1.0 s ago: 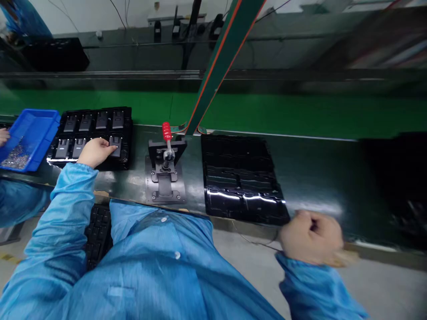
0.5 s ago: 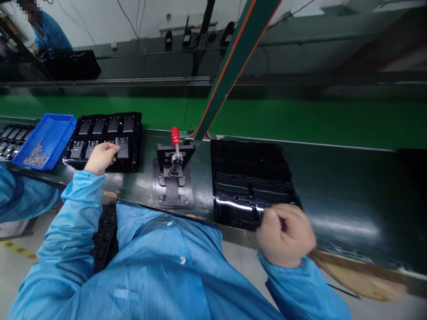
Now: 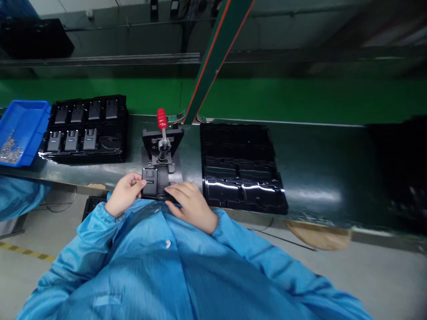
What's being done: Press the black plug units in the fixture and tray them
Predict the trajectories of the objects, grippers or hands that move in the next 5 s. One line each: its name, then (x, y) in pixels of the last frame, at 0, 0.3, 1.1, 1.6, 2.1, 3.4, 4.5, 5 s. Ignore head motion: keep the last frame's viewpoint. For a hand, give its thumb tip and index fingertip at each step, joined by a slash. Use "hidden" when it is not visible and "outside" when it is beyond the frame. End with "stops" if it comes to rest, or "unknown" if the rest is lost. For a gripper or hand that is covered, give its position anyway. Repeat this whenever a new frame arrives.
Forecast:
black plug unit: (149, 181) (160, 184) (163, 177) (163, 176) (163, 176) (163, 176) (165, 163) (166, 156)
toggle press fixture with red handle: (163, 152) (163, 152) (163, 152) (164, 155) (162, 155) (165, 133) (169, 118) (169, 125)
left hand: (147, 181)/(142, 183) (158, 183)/(153, 187) (161, 177)/(153, 185) (157, 187)/(151, 175) (156, 195)/(149, 170) (155, 176)/(147, 153) (179, 161)/(189, 152) (159, 157)/(157, 155)
right hand: (167, 201)/(164, 191) (165, 199)/(163, 188) (170, 189)/(165, 181) (182, 183)/(185, 171) (184, 188)/(191, 174) (153, 70)/(160, 77) (155, 171)/(148, 165) (169, 67)/(161, 88)

